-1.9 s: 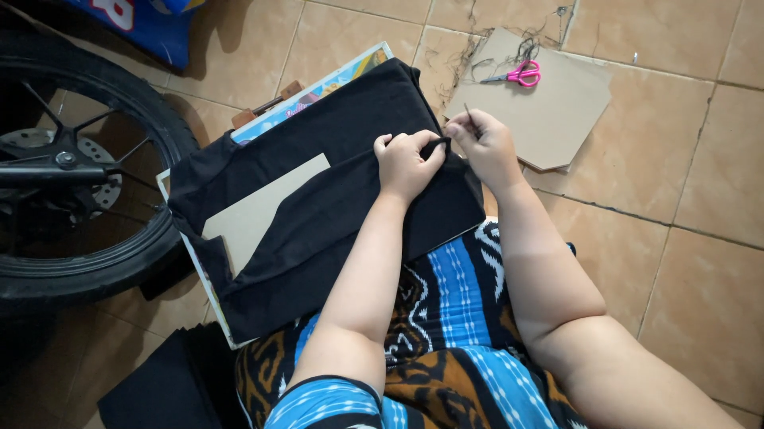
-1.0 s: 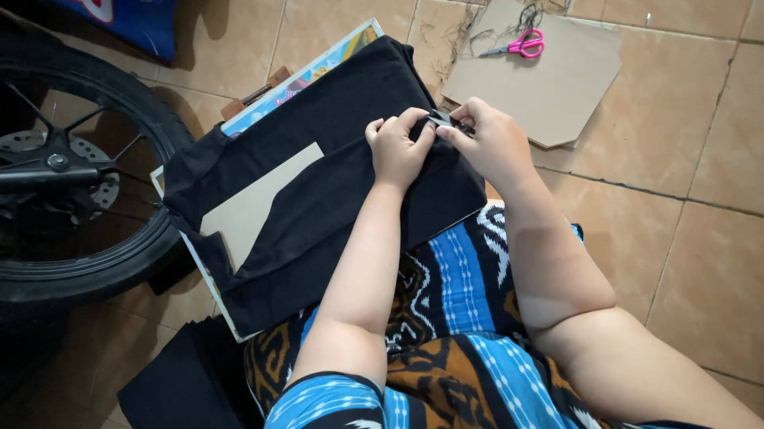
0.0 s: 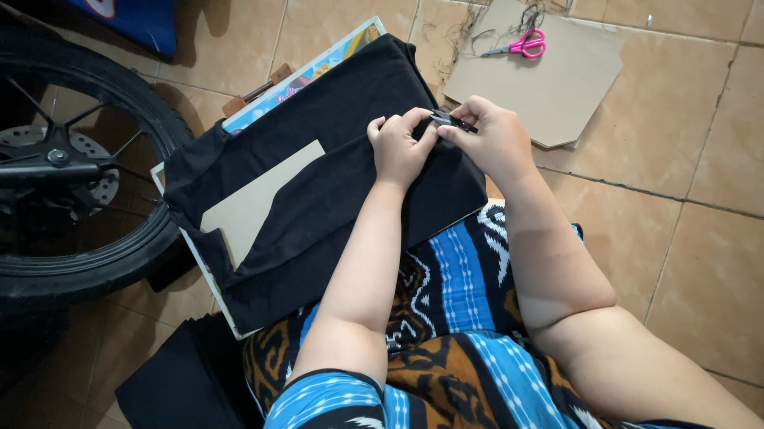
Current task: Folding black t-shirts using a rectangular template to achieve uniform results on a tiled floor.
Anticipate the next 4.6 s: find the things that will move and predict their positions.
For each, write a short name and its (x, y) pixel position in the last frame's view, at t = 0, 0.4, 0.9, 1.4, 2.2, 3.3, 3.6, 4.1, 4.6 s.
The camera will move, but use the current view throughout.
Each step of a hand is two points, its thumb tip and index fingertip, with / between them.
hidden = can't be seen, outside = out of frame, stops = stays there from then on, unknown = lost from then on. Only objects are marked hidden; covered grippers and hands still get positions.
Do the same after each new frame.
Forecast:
black thread snips: (455, 122) (455, 122) (481, 91) (537, 73) (462, 102) (516, 77) (480, 135) (479, 152) (511, 124)
left hand: (436, 124)/(435, 120) (436, 125)/(435, 119) (442, 124)/(439, 117) (426, 111)/(407, 73) (458, 142)/(411, 73) (459, 142)/(414, 76) (458, 137)/(417, 71) (454, 136)/(412, 71) (449, 131)/(416, 73)
right hand: (448, 134)/(456, 121) (447, 134)/(454, 122) (457, 101)/(458, 90) (504, 89)/(523, 58) (434, 111)/(435, 102) (492, 75)/(496, 94) (469, 123)/(472, 140) (463, 115)/(475, 146) (522, 84)/(493, 120)

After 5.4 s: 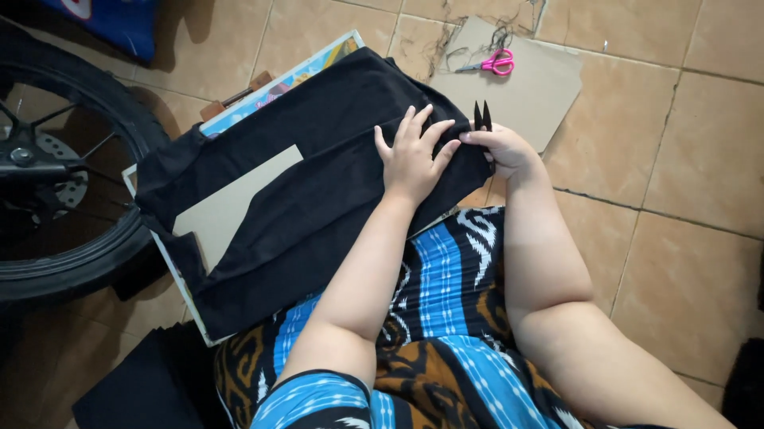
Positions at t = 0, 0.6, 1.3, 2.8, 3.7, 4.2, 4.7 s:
black long-sleeved t-shirt: (308, 193) (310, 193) (310, 191) (295, 192) (316, 180) (314, 180) (293, 192)
black thread snips: (483, 124) (486, 114) (522, 97) (535, 110) stops
left hand: (455, 141)/(451, 123) (449, 136)/(443, 135) (443, 135)/(425, 93) (330, 203)/(308, 168) (324, 199)/(303, 165) (326, 199)/(305, 165) (331, 202)/(306, 167)
right hand: (467, 138)/(465, 137) (457, 128)/(456, 115) (499, 99)/(509, 90) (407, 61)/(407, 41) (419, 16)/(419, 21) (415, 20)/(426, 3) (365, 68)/(364, 48)

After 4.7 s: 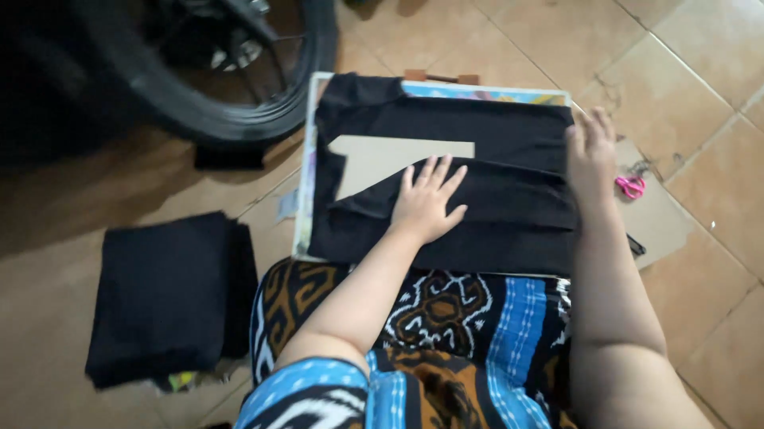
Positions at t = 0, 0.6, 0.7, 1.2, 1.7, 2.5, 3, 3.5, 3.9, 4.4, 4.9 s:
black long-sleeved t-shirt: (444, 181) (453, 194) (456, 196) (455, 189) (463, 192) (460, 193) (462, 194) (468, 220) (467, 218) (471, 205) (467, 206)
left hand: (463, 210)/(464, 168) (306, 137)/(305, 137) (318, 134)/(316, 144) (334, 107)/(328, 105) (348, 120)/(341, 112) (362, 73)/(346, 92) (370, 81)/(359, 81) (358, 201)/(353, 191) (370, 211)/(367, 197) (366, 80)/(357, 70) (344, 148)/(330, 152)
right hand: (571, 130)/(580, 115) (464, 159)/(468, 154) (464, 162)/(469, 157) (459, 163)/(466, 153) (464, 161)/(464, 152) (463, 163)/(461, 149) (457, 170)/(463, 143) (462, 185)/(477, 135) (469, 178)/(465, 159) (467, 178)/(482, 151) (467, 174)/(470, 166)

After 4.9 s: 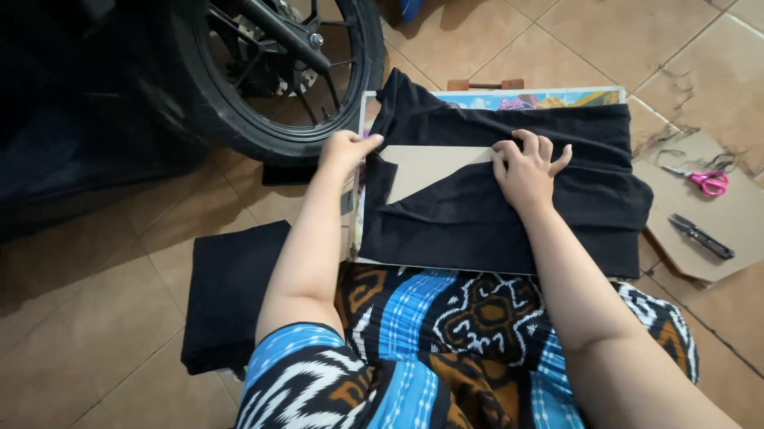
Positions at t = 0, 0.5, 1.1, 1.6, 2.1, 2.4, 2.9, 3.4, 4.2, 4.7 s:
black long-sleeved t-shirt: (499, 188) (501, 188) (500, 186) (499, 190) (502, 202) (500, 205) (489, 202) (491, 205) (496, 208) (488, 207)
left hand: (378, 142)/(366, 148) (388, 138)/(390, 144) (404, 130)/(389, 116) (411, 104)/(397, 106) (392, 187)/(389, 180) (394, 189)/(392, 186) (384, 189)/(378, 190) (374, 194)/(371, 194) stops
right hand: (498, 158)/(500, 149) (499, 157)/(501, 149) (497, 158)/(500, 150) (494, 165)/(499, 152) (493, 163)/(503, 155) (493, 162)/(500, 153) (584, 142)/(566, 130) (670, 161)/(670, 158) (672, 196)/(672, 181) (675, 165)/(637, 179)

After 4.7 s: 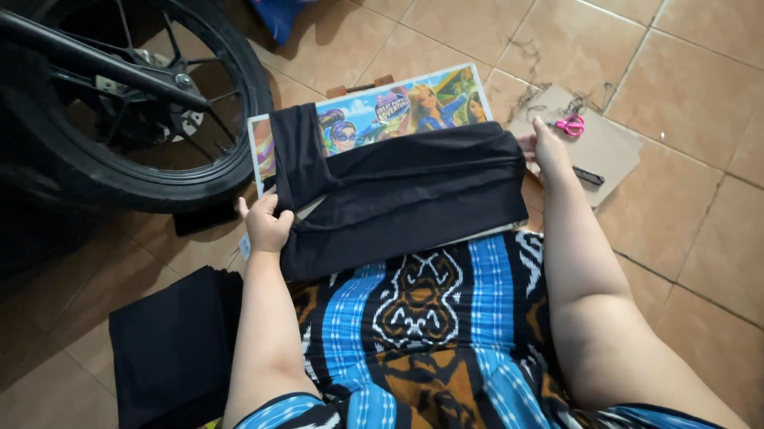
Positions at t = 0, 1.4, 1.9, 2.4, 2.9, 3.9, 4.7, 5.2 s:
black long-sleeved t-shirt: (401, 197) (404, 196) (400, 196) (400, 197) (400, 196) (400, 197) (395, 197) (374, 201)
right hand: (539, 118)/(518, 138) (540, 111)/(544, 129) (518, 120)/(503, 112) (499, 131)/(500, 128) (497, 126)/(494, 126) (512, 121)/(496, 117) (500, 138)/(507, 130) (355, 124)/(358, 119)

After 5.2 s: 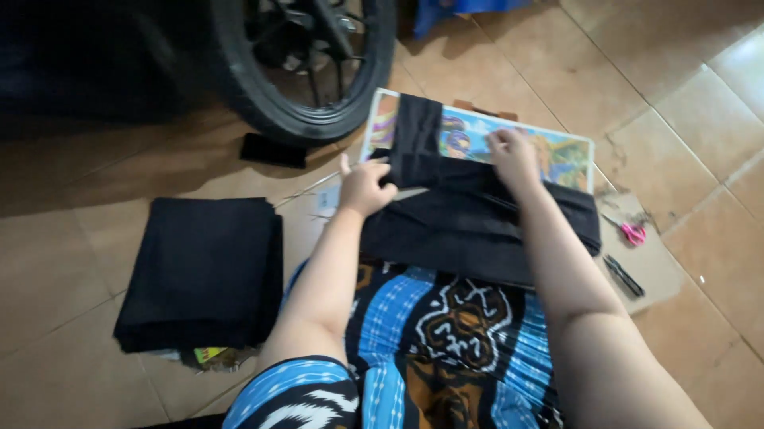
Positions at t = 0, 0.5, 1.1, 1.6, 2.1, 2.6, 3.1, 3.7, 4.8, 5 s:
black long-sleeved t-shirt: (475, 214) (465, 211) (489, 228) (507, 223) (495, 221) (498, 224) (501, 224) (524, 234) (496, 230) (491, 229)
left hand: (393, 188)/(391, 177) (399, 187)/(394, 174) (399, 180)/(400, 185) (405, 184)/(396, 193) (421, 183)/(416, 180) (407, 174)/(405, 178) (417, 191)/(416, 174) (397, 202)/(401, 200) (489, 238)/(499, 215) (492, 263)/(496, 210)
right hand: (491, 139)/(493, 136) (496, 86)/(478, 80) (634, 365)/(616, 355) (652, 265)/(661, 256) (611, 244)/(609, 246) (627, 251)/(630, 262) (612, 247)/(623, 240) (643, 387)/(641, 383) (591, 249)/(597, 231) (592, 253)/(600, 232)

